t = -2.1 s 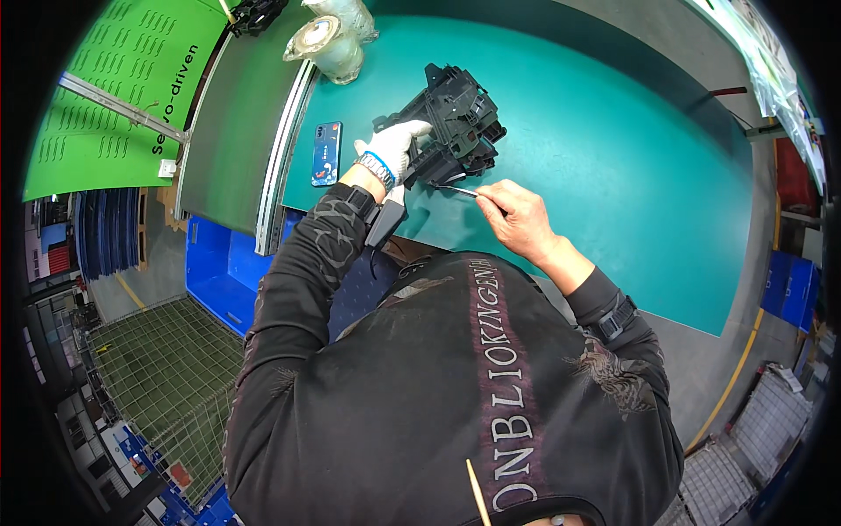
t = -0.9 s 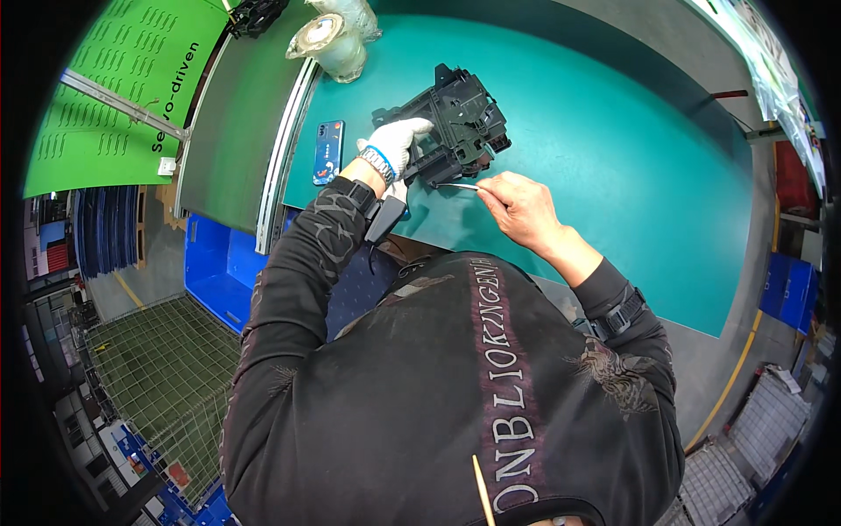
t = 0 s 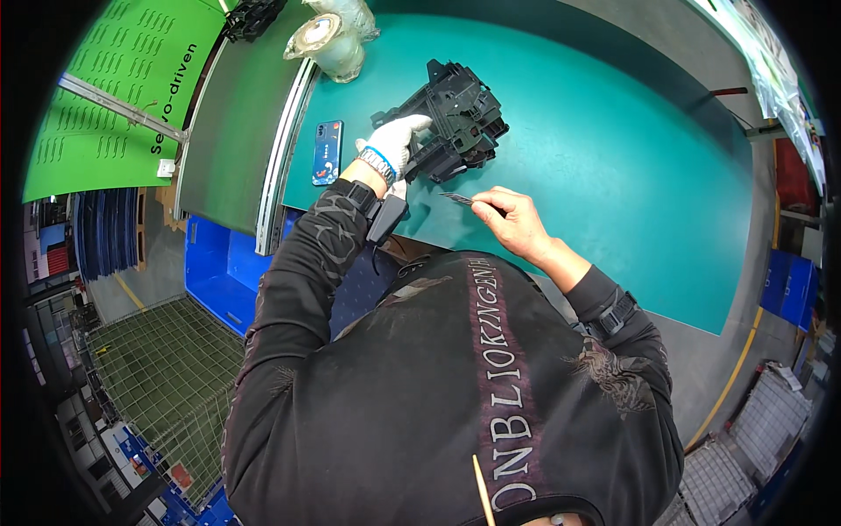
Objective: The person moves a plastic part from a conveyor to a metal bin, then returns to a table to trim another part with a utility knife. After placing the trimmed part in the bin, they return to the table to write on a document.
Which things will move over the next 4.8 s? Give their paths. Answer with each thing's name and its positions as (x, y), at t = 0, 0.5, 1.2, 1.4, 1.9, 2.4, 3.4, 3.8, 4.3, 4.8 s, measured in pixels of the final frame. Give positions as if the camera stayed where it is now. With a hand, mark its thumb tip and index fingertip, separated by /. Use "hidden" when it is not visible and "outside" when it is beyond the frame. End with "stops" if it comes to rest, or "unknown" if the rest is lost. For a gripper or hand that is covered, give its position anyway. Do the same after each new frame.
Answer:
black molded plastic frame part: (451, 122) (455, 111) (451, 108) (451, 106) (453, 107) (450, 113) (419, 110) (468, 132) (609, 311) outside
utility knife: (468, 201) (475, 162) (479, 176) (475, 173) (475, 167) (494, 140) (517, 188) (531, 189) hidden hidden
left hand: (420, 119)/(434, 121) (421, 115)/(433, 116) (420, 105)/(436, 109) (418, 106)/(435, 110) (418, 111)/(432, 115) (423, 116)/(439, 119) (394, 111)/(411, 111) (440, 117)/(422, 104) (619, 305)/(640, 274) outside
right hand: (472, 208)/(470, 204) (455, 173)/(455, 174) (470, 186)/(474, 157) (468, 182)/(471, 157) (469, 179)/(472, 157) (487, 155)/(489, 132) (517, 191)/(517, 185) (537, 192)/(541, 188) (585, 334)/(610, 332) outside

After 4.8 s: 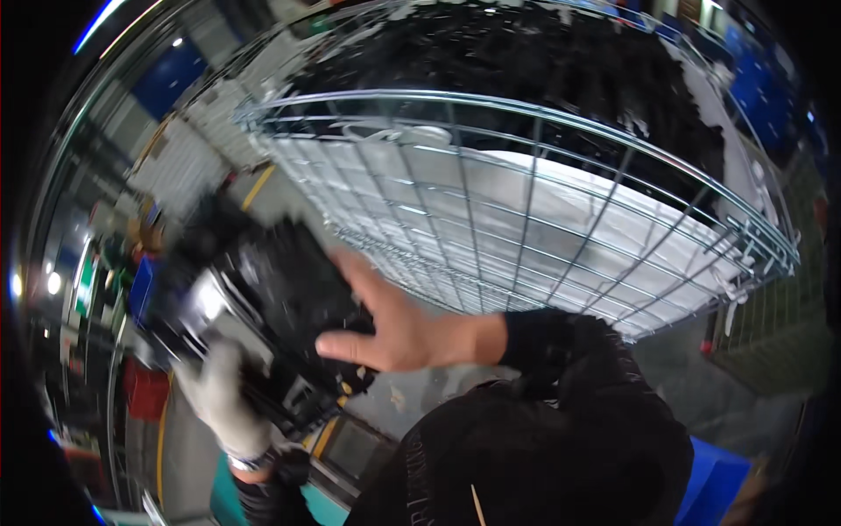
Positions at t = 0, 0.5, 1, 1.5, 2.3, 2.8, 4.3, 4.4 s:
black molded plastic frame part: (263, 316) (571, 7) (629, 102) (588, 132) (590, 142) (585, 152) hidden hidden
left hand: (217, 339)/(204, 322) outside (543, 97)/(531, 106) (501, 65)/(479, 53) (534, 90)/(537, 86) (517, 56)/(539, 63) outside outside
right hand: (321, 348)/(317, 260) outside (667, 77)/(656, 90) (624, 121)/(642, 143) (609, 129)/(610, 130) (627, 135)/(612, 117) (638, 442)/(641, 438) (618, 443)/(620, 438)

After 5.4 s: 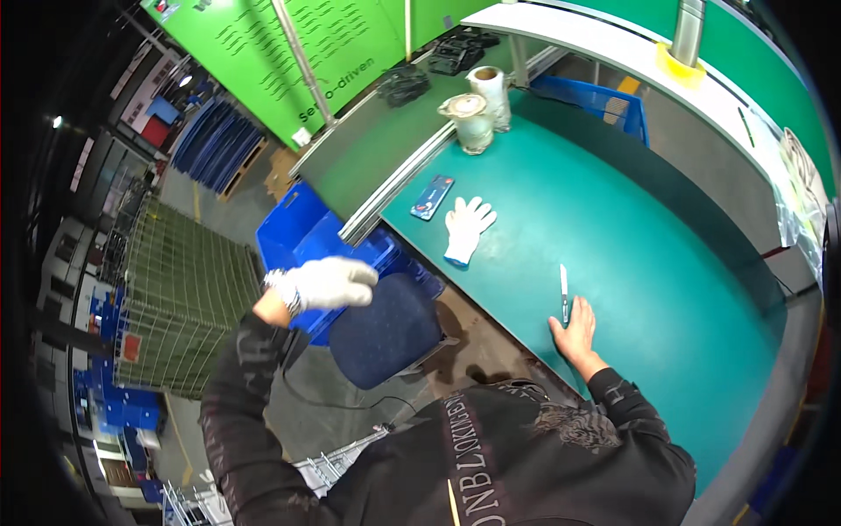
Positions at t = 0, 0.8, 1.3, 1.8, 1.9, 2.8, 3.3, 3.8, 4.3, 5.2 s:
black molded plastic frame part: (402, 85) (399, 80) (387, 88) (391, 136) (415, 148) (477, 180) (472, 179) (484, 171) (503, 182) (511, 177)
utility knife: (565, 296) (577, 327) (588, 330) (589, 287) (568, 268) (544, 265) (542, 256) (552, 247) (561, 246) (557, 253)
left hand: (367, 297)/(371, 279) (392, 89)/(385, 102) (387, 104)/(390, 106) (376, 166)/(390, 160) (392, 175)/(410, 171) (445, 190)/(468, 192) (450, 201)/(464, 202) (465, 207)/(469, 210) (484, 225)/(475, 221) (486, 229)/(476, 221)
right hand: (551, 322)/(574, 299) (576, 341)/(584, 337) (584, 341)/(592, 343) (580, 297)/(581, 297) (562, 281)/(563, 271) (540, 271)/(542, 266) (539, 263)/(542, 252) (549, 256)/(551, 246) (558, 257)/(560, 248) (552, 263)/(555, 254)

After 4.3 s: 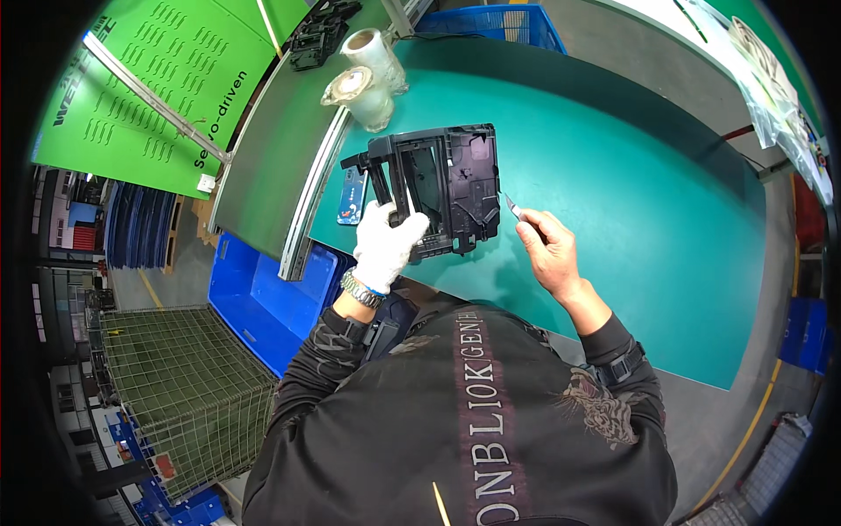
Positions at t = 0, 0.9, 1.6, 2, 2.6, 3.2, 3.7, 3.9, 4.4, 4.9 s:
black molded plastic frame part: (427, 188) (438, 191) (411, 170) (412, 174) (423, 175) (429, 175) (427, 178) (430, 179) (434, 183) (440, 180)
utility knife: (518, 213) (515, 223) (477, 242) (467, 243) (461, 239) (452, 270) (480, 216) (478, 212) (466, 215) (468, 221)
left hand: (422, 221)/(410, 217) (427, 227)/(412, 219) (374, 176)/(394, 173) (371, 176)/(394, 171) (394, 183)/(413, 174) (390, 179)/(414, 177) (400, 185)/(421, 179) (411, 191)/(422, 180) (420, 197)/(428, 181) (433, 209)/(434, 187)
right hand: (518, 227)/(517, 215) (514, 237)/(514, 225) (482, 253)/(477, 242) (473, 252)/(467, 246) (467, 246)/(463, 242) (458, 272)/(452, 281) (489, 224)/(483, 217) (488, 220)/(482, 213) (475, 221)/(471, 213) (476, 227)/(470, 216)

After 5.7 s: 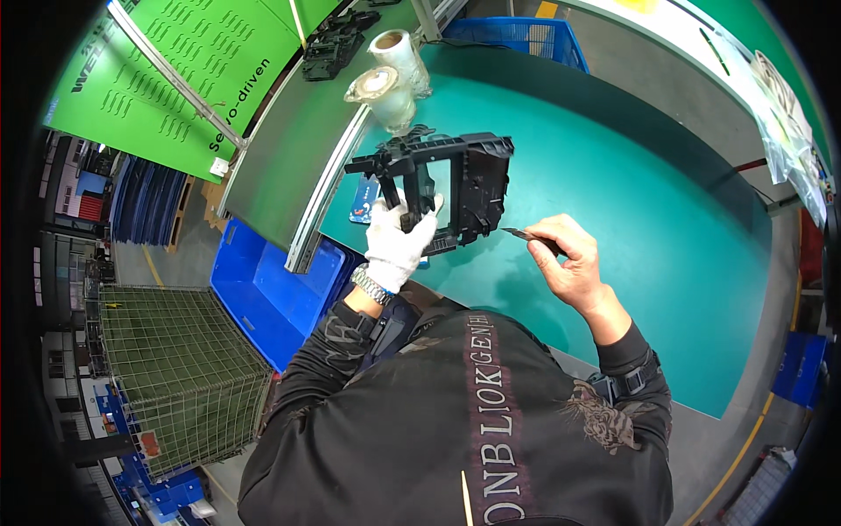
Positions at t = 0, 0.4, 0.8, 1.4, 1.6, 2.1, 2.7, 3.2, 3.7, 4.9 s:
black molded plastic frame part: (438, 187) (450, 191) (466, 207) (484, 222) (491, 236) (510, 253) (518, 256) (525, 264) (390, 283) outside
utility knife: (526, 235) (537, 198) (512, 194) (509, 177) (500, 187) (490, 173) (503, 145) (499, 161) (477, 209) hidden
left hand: (434, 218)/(422, 210) (439, 235)/(428, 221) (445, 248)/(438, 230) (453, 260)/(447, 234) (453, 268)/(452, 242) (467, 289)/(463, 269) (471, 284)/(472, 266) (480, 298)/(470, 281) (384, 317)/(382, 320) outside
right hand: (530, 244)/(528, 233) (543, 209)/(539, 195) (528, 201)/(519, 184) (521, 188)/(513, 173) (513, 196)/(503, 180) (503, 178)/(496, 167) (510, 159)/(505, 150) (510, 162)/(501, 160) (486, 208)/(485, 206) outside

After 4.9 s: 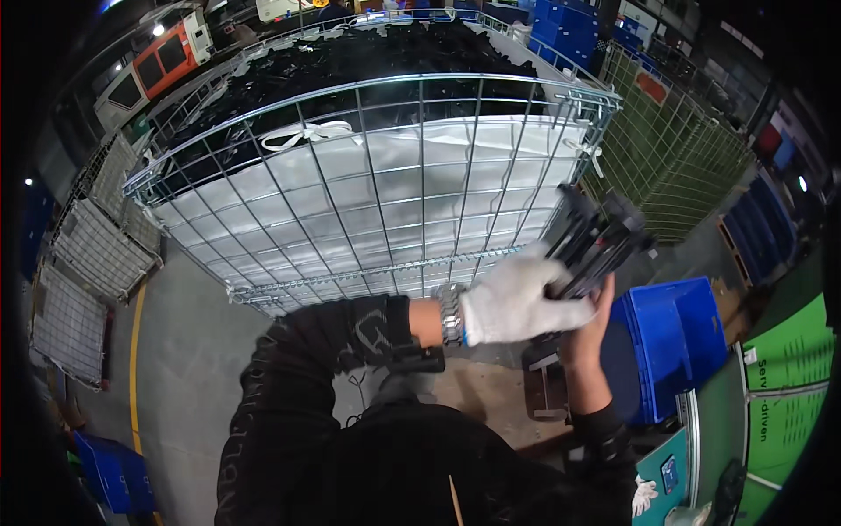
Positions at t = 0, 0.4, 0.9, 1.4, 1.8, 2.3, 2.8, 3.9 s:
black molded plastic frame part: (594, 243) (568, 21) (551, 44) (527, 96) (522, 108) (521, 108) (517, 111) (515, 99)
left hand: (580, 313)/(556, 293) outside (504, 61)/(514, 62) (473, 120)/(479, 116) (470, 120)/(482, 118) (462, 125)/(475, 119) (458, 125)/(474, 117) (445, 84)/(444, 82)
right hand: (573, 287)/(602, 265) (637, 37)/(622, 37) (549, 45)/(558, 62) (527, 87)/(550, 85) (529, 103)/(548, 92) (521, 110)/(517, 83) (518, 98)/(508, 83) (506, 94)/(494, 74)

